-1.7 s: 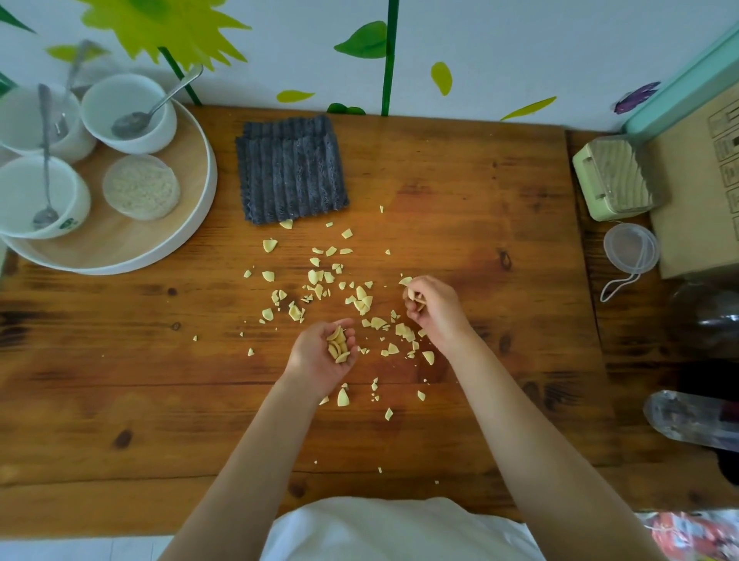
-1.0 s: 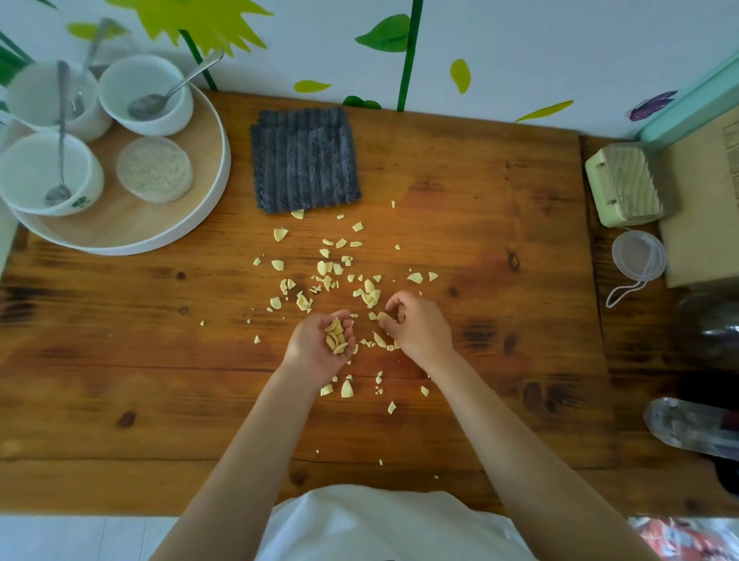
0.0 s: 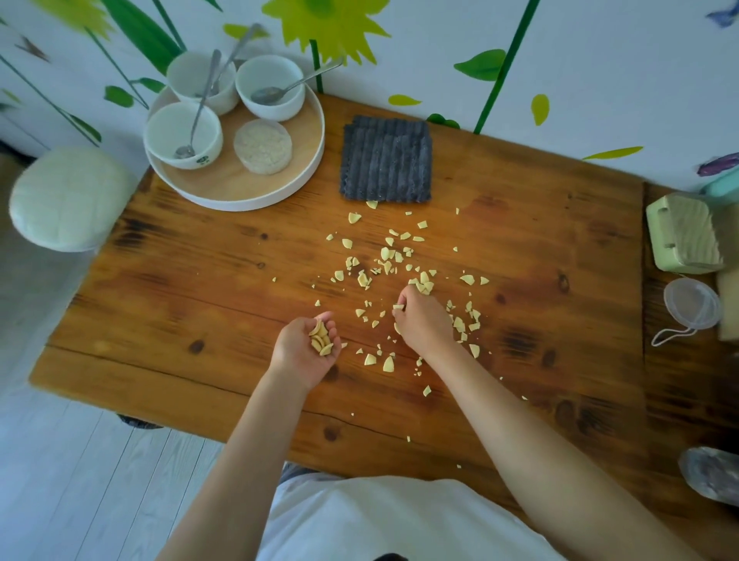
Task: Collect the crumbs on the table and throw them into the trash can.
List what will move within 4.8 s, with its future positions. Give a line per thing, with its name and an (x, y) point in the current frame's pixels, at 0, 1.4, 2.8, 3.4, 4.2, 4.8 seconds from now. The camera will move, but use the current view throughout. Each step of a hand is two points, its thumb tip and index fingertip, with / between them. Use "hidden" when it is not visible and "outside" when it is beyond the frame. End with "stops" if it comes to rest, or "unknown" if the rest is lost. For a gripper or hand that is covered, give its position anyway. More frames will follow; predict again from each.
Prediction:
handful of yellow crumbs: (320, 338) (304, 353) (367, 324) (367, 342) (360, 325) (355, 310)
left hand: (317, 324)/(337, 312) (304, 338)/(324, 328) (369, 310)/(389, 304) (370, 327)/(391, 321) (362, 311)/(380, 305) (356, 298)/(374, 290)
right hand: (397, 304)/(400, 302) (407, 363)/(403, 366) (500, 344)/(494, 344) (475, 350)/(483, 353) (500, 323)/(493, 327) (466, 272)/(473, 275)

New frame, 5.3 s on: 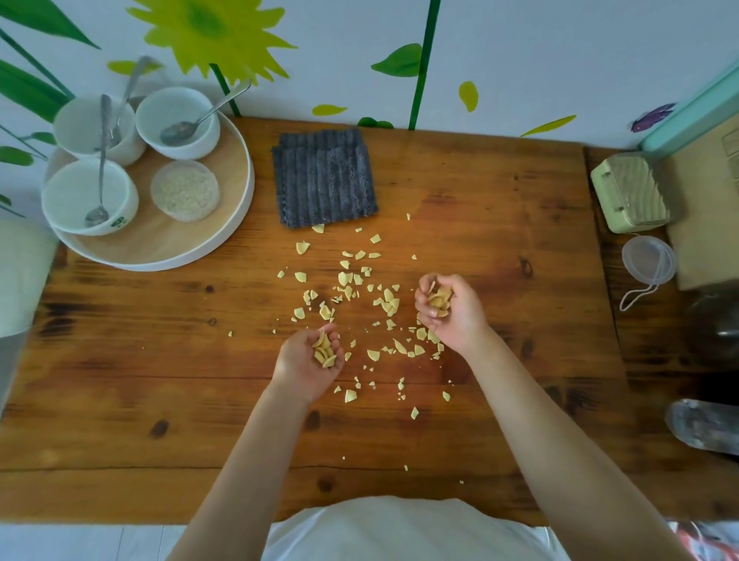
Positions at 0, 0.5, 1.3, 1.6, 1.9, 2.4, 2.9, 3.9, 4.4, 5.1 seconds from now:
handful of yellow crumbs: (324, 349) (323, 353) (328, 350) (327, 350) (322, 343) (311, 334) (299, 325) (280, 324) stops
left hand: (323, 335)/(339, 325) (321, 337)/(339, 325) (325, 334)/(343, 324) (325, 335)/(342, 324) (320, 329)/(338, 318) (327, 319)/(345, 311) (299, 306)/(301, 295) (279, 306)/(281, 294) stops
right hand: (430, 279)/(426, 290) (387, 302)/(398, 304) (404, 282)/(401, 300) (387, 293)/(392, 291) (375, 301)/(383, 301) (301, 322)/(302, 332) (316, 244)/(315, 247) (314, 217)/(335, 223) (318, 248)/(326, 242) (329, 277)/(321, 285)

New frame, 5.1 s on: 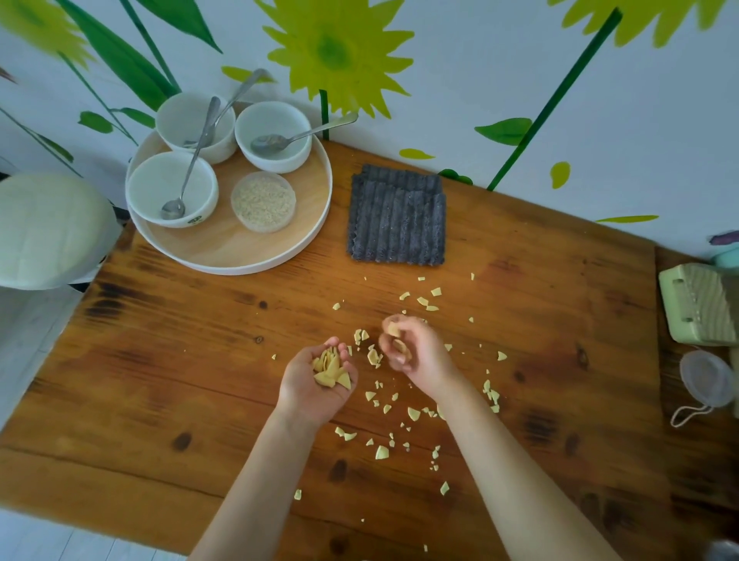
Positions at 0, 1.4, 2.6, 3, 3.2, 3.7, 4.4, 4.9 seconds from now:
handful of yellow crumbs: (330, 369) (338, 383) (341, 419) (350, 429) (353, 433) (331, 431) (6, 560) outside
left hand: (334, 348)/(340, 339) (344, 376)/(352, 368) (351, 421)/(360, 410) (361, 433)/(371, 423) (367, 440)/(377, 431) (332, 453)/(338, 436) outside outside
right hand: (389, 324)/(383, 333) (398, 352)/(393, 365) (408, 342)/(404, 331) (409, 343)/(412, 338) (417, 341)/(419, 352) (383, 425)/(378, 433) outside outside

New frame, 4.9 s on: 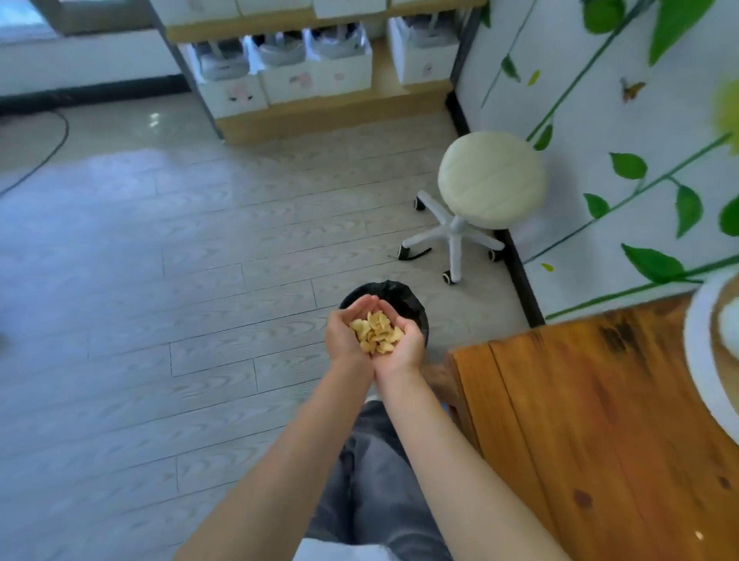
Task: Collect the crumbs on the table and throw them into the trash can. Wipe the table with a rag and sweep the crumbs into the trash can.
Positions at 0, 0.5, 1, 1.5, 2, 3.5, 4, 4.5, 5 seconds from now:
left hand: (355, 314)/(376, 299) (368, 321)/(378, 313) (368, 304)/(367, 317) (365, 283)/(365, 288) (451, 301)/(446, 295) outside outside outside outside
right hand: (392, 322)/(378, 306) (375, 318)/(368, 320) (404, 323)/(396, 334) (416, 304)/(408, 309) (537, 347)/(502, 329) outside outside outside outside

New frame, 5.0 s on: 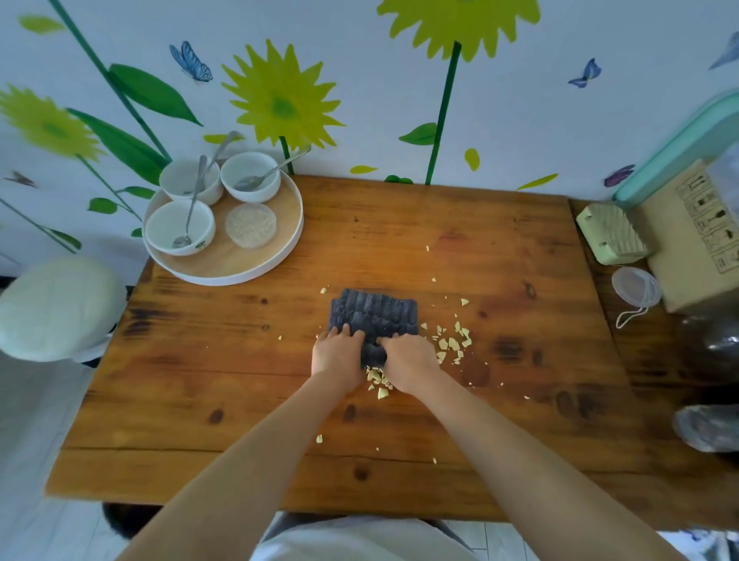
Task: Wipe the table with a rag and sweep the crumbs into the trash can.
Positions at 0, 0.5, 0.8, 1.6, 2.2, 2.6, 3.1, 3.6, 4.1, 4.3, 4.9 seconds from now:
dark gray ribbed rag: (373, 319) (403, 308) (413, 236) (428, 239) (448, 309) (449, 352) (407, 233) (366, 186) (337, 254) (327, 288) (365, 313)
loose yellow crumbs: (381, 379) (394, 374) (394, 374) (394, 374) (414, 374) (394, 376) stops
left hand: (358, 364)/(358, 335) (370, 289)/(373, 289) (387, 206)/(394, 211) (414, 272)/(427, 258) (422, 336)/(435, 335) (415, 336)/(419, 344) (391, 208)/(384, 217) (354, 184)/(356, 185) (342, 286)/(349, 272) (327, 318)/(337, 308) (357, 296)/(362, 303)
right hand: (384, 356)/(379, 341) (417, 296)/(420, 303) (435, 216)/(436, 228) (451, 263)/(440, 267) (455, 347)/(457, 358) (453, 333)/(460, 346) (432, 197)/(435, 210) (378, 183)/(371, 189) (354, 292)/(343, 270) (345, 324)/(333, 304) (388, 299)/(380, 310)

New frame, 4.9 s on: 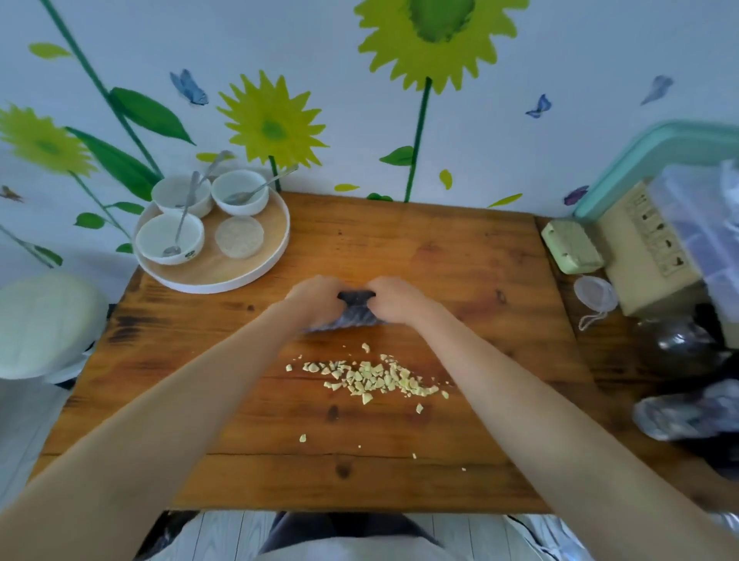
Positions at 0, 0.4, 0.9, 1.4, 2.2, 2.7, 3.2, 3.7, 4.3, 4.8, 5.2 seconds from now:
dark gray ribbed rag: (352, 311) (526, 313) (499, 385) (347, 368) (249, 366) (434, 361) (581, 443) (491, 449) (266, 389) (271, 370) (387, 308)
loose yellow crumbs: (372, 377) (372, 377) (419, 388) (296, 386) (207, 384) (207, 384) (207, 384) (207, 384) (203, 395) (198, 387) (198, 387)
left hand: (345, 297)/(350, 305) (503, 289)/(513, 293) (457, 361)/(477, 376) (297, 341)/(329, 356) (240, 329)/(233, 341) (437, 314)/(429, 326) (559, 399)/(570, 402) (454, 404)/(467, 416) (244, 357)/(280, 358) (266, 325)/(255, 334) (374, 263)/(371, 272)
right hand: (373, 301)/(366, 311) (548, 300)/(549, 313) (478, 396)/(475, 378) (321, 377)/(326, 360) (273, 369)/(266, 371) (480, 360)/(478, 370) (612, 444)/(599, 447) (475, 455)/(469, 441) (241, 399)/(238, 397) (300, 365)/(291, 362) (427, 293)/(417, 289)

